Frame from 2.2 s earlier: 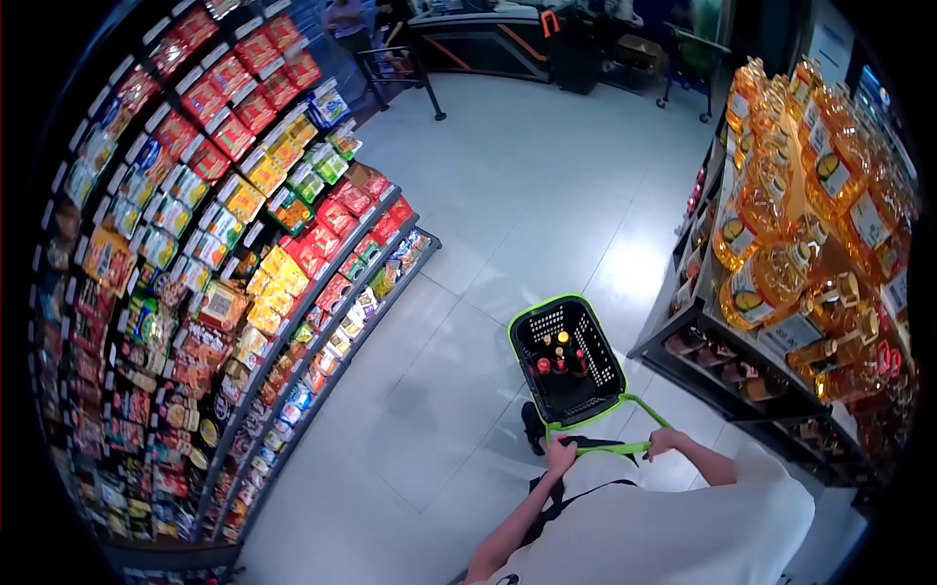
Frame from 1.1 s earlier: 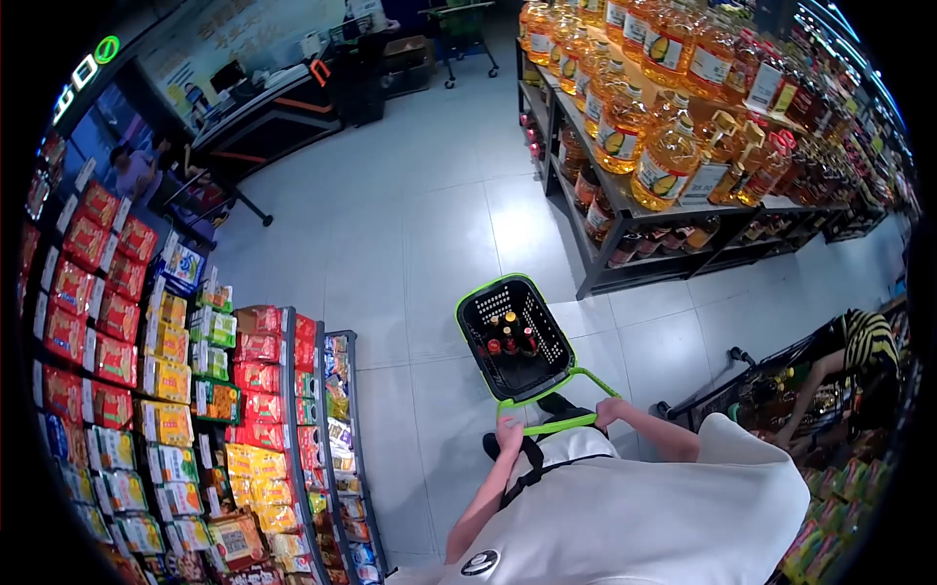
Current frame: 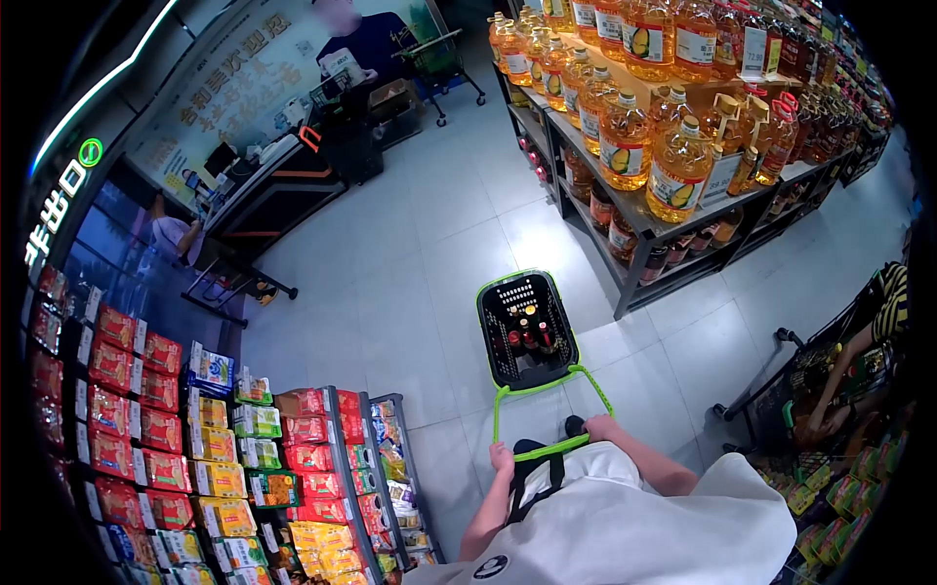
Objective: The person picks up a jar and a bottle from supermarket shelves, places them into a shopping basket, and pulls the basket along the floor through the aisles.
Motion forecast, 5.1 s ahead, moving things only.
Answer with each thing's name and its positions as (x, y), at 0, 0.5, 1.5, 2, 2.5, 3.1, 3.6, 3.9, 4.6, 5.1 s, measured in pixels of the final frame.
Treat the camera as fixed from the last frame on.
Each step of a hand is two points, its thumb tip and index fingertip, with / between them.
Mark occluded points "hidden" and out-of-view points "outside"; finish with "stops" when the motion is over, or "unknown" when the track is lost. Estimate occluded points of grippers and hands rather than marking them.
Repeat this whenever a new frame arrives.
black shopping basket with green handle: (529, 333) (503, 298) (480, 246) (485, 215) (479, 199) (464, 187) (453, 172) (453, 166) (455, 139) (447, 130)
left hand: (507, 451)/(502, 445) (500, 422)/(493, 418) (490, 358)/(484, 360) (483, 320)/(477, 322) (476, 295)/(474, 299) (462, 270)/(465, 274) (454, 244)/(455, 248) (449, 232)/(449, 234) (434, 189)/(435, 189) (425, 168)/(424, 168)
right hand: (589, 442)/(585, 436) (568, 419)/(569, 413) (543, 352)/(544, 348) (539, 310)/(539, 308) (530, 291)/(532, 290) (514, 260)/(516, 260) (501, 234)/(504, 234) (503, 223)/(505, 223) (485, 179)/(487, 181) (473, 167)/(477, 168)

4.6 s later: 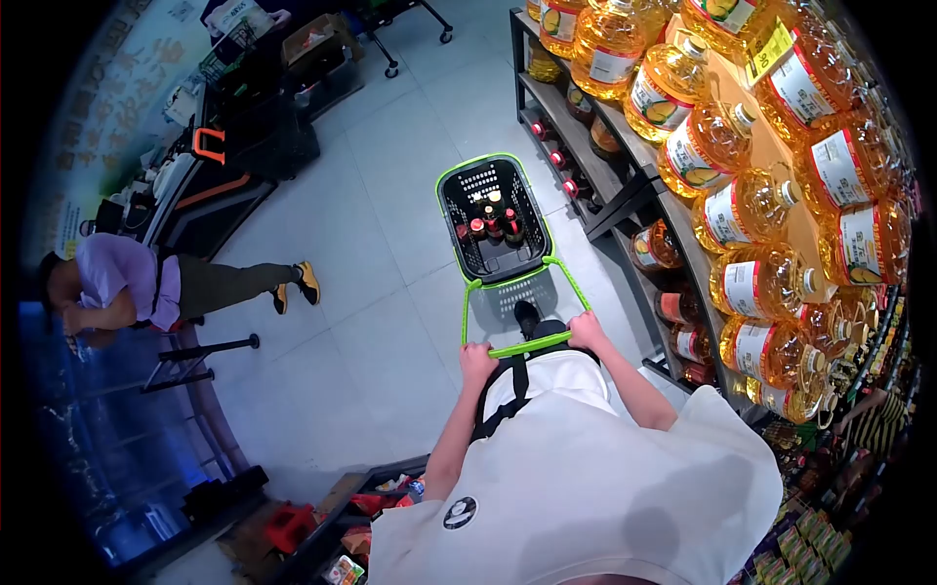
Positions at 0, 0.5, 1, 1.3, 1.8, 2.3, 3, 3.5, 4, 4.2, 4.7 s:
black shopping basket with green handle: (495, 222) (470, 190) (426, 177) (408, 164) (399, 136) (418, 119) (418, 111) (405, 92) (410, 89) (416, 91) (422, 93)
left hand: (492, 357)/(491, 355) (462, 310)/(460, 311) (403, 260)/(403, 258) (371, 232)/(372, 231) (358, 177)/(358, 175) (375, 147)/(378, 143) (366, 131)/(370, 130) (359, 98)/(360, 98) (374, 90)/(374, 91) stops
right hand: (574, 339)/(571, 334) (549, 307)/(551, 304) (480, 284)/(489, 283) (440, 265)/(448, 263) (424, 218)/(426, 218) (423, 197)/(425, 200) (374, 194)/(379, 194) (346, 162)/(349, 167) (351, 151)/(355, 153) (358, 152)/(359, 154) (347, 140)/(344, 145)

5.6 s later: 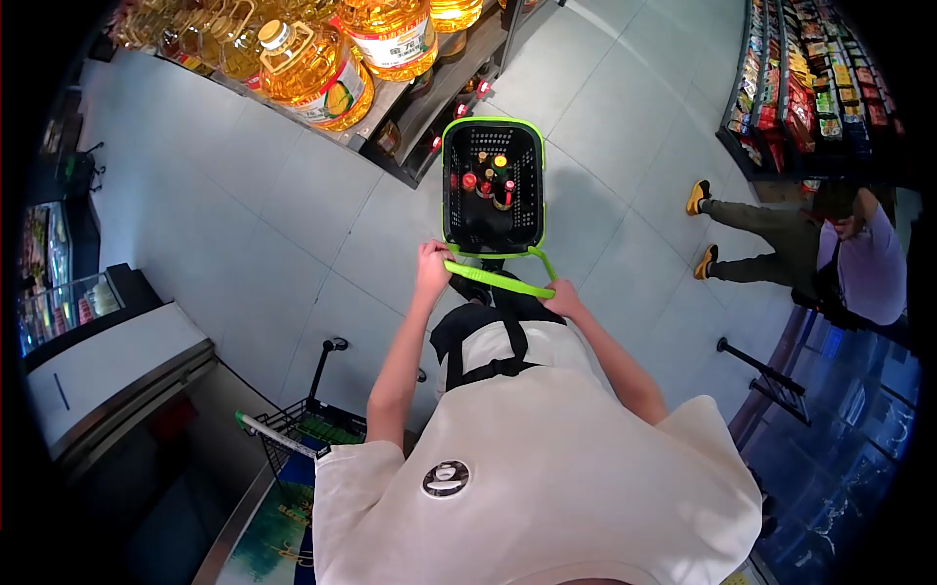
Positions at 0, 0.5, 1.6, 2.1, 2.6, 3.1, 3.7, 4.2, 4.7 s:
black shopping basket with green handle: (493, 189) (503, 179) (478, 141) (492, 124) (508, 100) (505, 90) (527, 71) (561, 52) (585, 37)
left hand: (450, 263)/(452, 260) (465, 258)/(468, 256) (429, 179)/(435, 179) (443, 150)/(449, 151) (434, 138)/(443, 136) (411, 183)/(419, 175) (427, 161)/(432, 157) (460, 109)/(465, 107) (493, 80)/(496, 79)
right hand: (540, 296)/(546, 296) (554, 293)/(558, 290) (500, 263)/(502, 260) (503, 235)/(506, 236) (496, 208)/(499, 207) (472, 233)/(476, 228) (480, 211)/(485, 210) (512, 162)/(515, 162) (542, 130)/(544, 131)

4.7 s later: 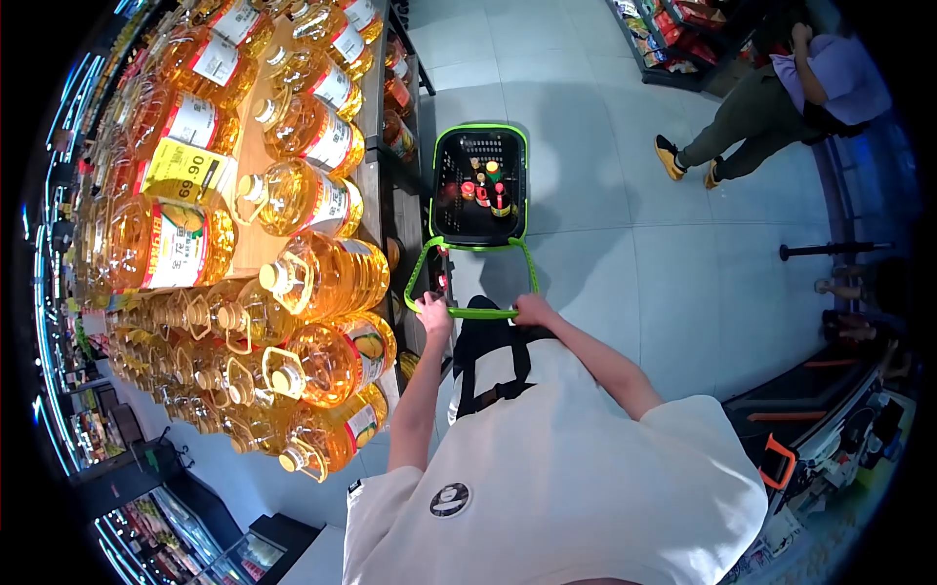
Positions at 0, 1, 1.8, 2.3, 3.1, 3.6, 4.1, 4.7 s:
black shopping basket with green handle: (479, 187) (450, 124) (469, 92) (489, 77) (476, 42) (462, 35) (473, 18) (487, 1)
left hand: (446, 312)/(448, 307) (425, 239)/(429, 233) (443, 189)/(447, 182) (456, 171)/(460, 166) (465, 124)/(466, 117) (464, 96)/(457, 100) (477, 78)/(475, 80) (523, 53)/(520, 55)
right hand: (516, 321)/(517, 315) (501, 247)/(502, 243) (519, 188)/(519, 187) (534, 163)/(533, 163) (541, 113)/(540, 114) (544, 79)/(542, 80) (553, 50)/(552, 52) (579, 25)/(576, 24)

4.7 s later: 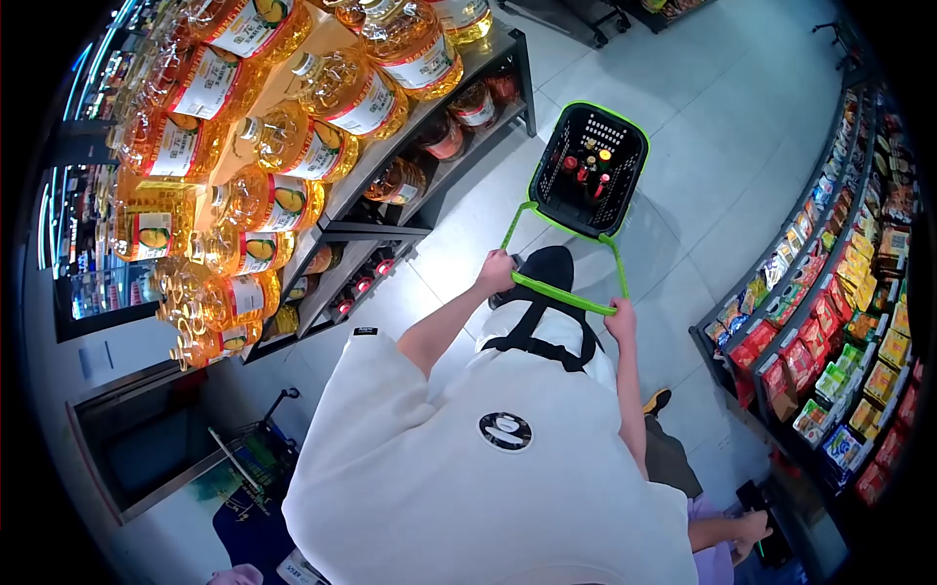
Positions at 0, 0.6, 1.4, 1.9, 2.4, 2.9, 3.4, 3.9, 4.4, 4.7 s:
black shopping basket with green handle: (589, 173) (611, 126) (632, 92) (675, 93) (673, 81) (630, 46) (592, 16) outside outside outside
left hand: (512, 280)/(511, 276) (564, 234)/(561, 232) (633, 211)/(630, 208) (730, 204)/(727, 200) (739, 189)/(736, 188) (707, 142)/(704, 141) (673, 102)/(669, 101) (621, 49)/(619, 45) (572, 13)/(565, 5) outside
right hand: (612, 315)/(612, 310) (668, 251)/(669, 248) (720, 178)/(722, 173) (769, 147)/(771, 144) (774, 142)/(774, 143) (740, 95)/(740, 96) (707, 62)/(704, 60) (661, 28)/(656, 29) (611, 6)/(611, 6) outside

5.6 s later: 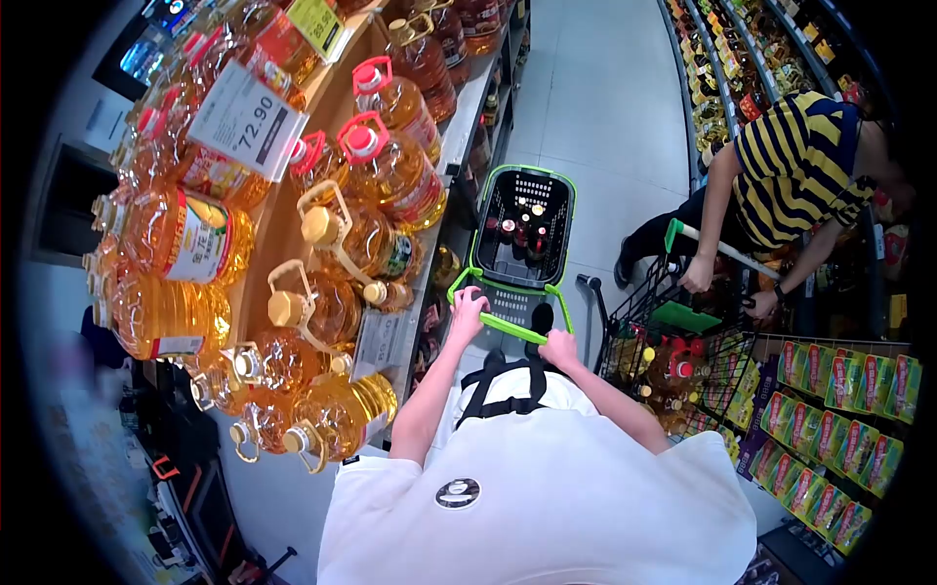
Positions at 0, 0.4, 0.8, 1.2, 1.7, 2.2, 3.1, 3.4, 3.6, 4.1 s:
black shopping basket with green handle: (523, 228) (543, 194) (538, 159) (526, 135) (537, 106) (554, 76) (547, 30) (547, 23) (552, 20) (566, 11)
left hand: (480, 318)/(485, 311) (493, 294)/(496, 286) (496, 275)/(499, 268) (492, 241)/(494, 235) (510, 202)/(512, 198) (534, 150)/(534, 148) (536, 77)/(539, 73) (537, 72)/(540, 69) (543, 72)/(545, 69) (554, 52)/(554, 51)
right hand: (544, 347)/(548, 342) (554, 318)/(560, 314) (556, 297)/(562, 292) (554, 261)/(556, 255) (567, 227)/(566, 224) (585, 176)/(588, 177) (579, 99)/(585, 102) (578, 90)/(586, 94) (584, 85)/(590, 88) (598, 66)/(598, 70)

